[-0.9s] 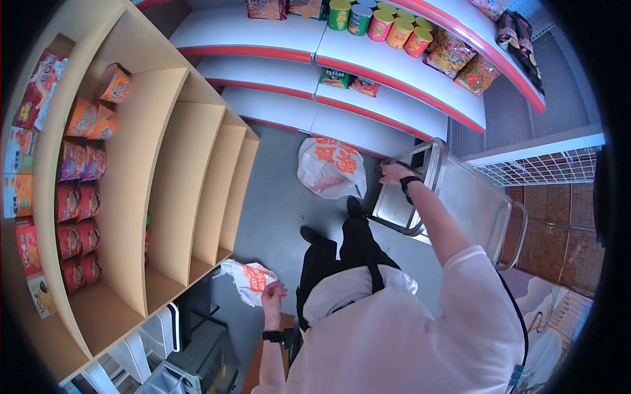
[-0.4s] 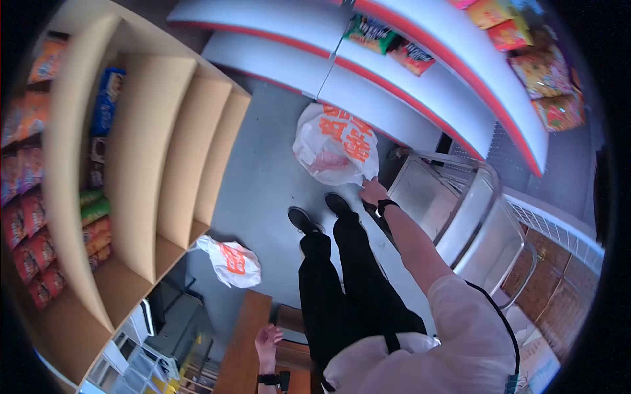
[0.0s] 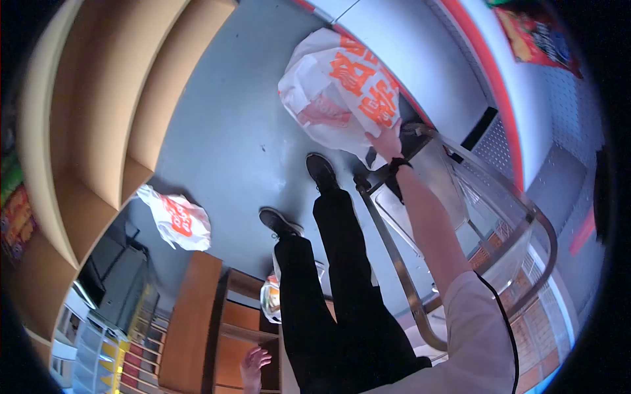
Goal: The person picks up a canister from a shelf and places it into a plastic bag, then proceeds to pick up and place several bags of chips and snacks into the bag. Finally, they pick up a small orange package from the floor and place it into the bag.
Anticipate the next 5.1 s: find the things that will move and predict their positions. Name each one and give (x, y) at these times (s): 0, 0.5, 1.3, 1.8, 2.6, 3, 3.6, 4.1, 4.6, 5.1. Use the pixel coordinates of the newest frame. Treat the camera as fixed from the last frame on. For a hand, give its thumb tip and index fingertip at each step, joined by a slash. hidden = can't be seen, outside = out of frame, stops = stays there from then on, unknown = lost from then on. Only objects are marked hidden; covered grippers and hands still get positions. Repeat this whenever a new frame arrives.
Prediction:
empty white plastic bag with orange lettering: (340, 94) (314, 131) (232, 277) (232, 291) stops
white plastic bag full of snacks: (271, 298) (271, 298) (271, 298) (271, 298) (285, 304) (290, 325) (343, 350) (384, 349) (405, 335) (460, 322)
left hand: (259, 358)/(253, 345) (276, 350)/(279, 345) (314, 364)/(315, 360) (297, 358)/(297, 354) (291, 321)/(287, 319) (287, 346)/(284, 341) (333, 370)/(331, 368) (367, 371)/(365, 367) (402, 357)/(398, 355) (464, 341)/(459, 338)
right hand: (367, 134)/(379, 119) (330, 177)/(331, 168) (226, 309)/(217, 294) (275, 315)/(277, 312) (302, 318)/(303, 313) (310, 334)/(313, 330) (367, 367)/(369, 366) (405, 363)/(403, 360) (425, 342)/(423, 342) (472, 327)/(469, 327)

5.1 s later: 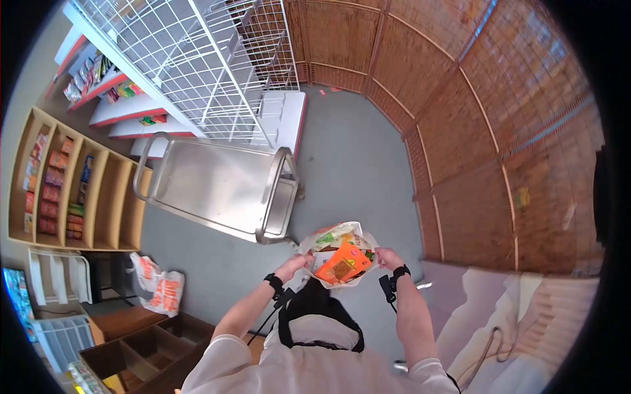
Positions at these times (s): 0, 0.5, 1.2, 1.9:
white plastic bag full of snacks: (339, 255) (356, 157) (317, 129) (308, 134)
left hand: (313, 257)/(312, 262) (336, 161)/(335, 167) (317, 137)/(317, 144) (309, 141)/(307, 141)
right hand: (374, 249)/(375, 254) (381, 140)/(387, 143) (327, 108)/(331, 109) (313, 111)/(309, 111)

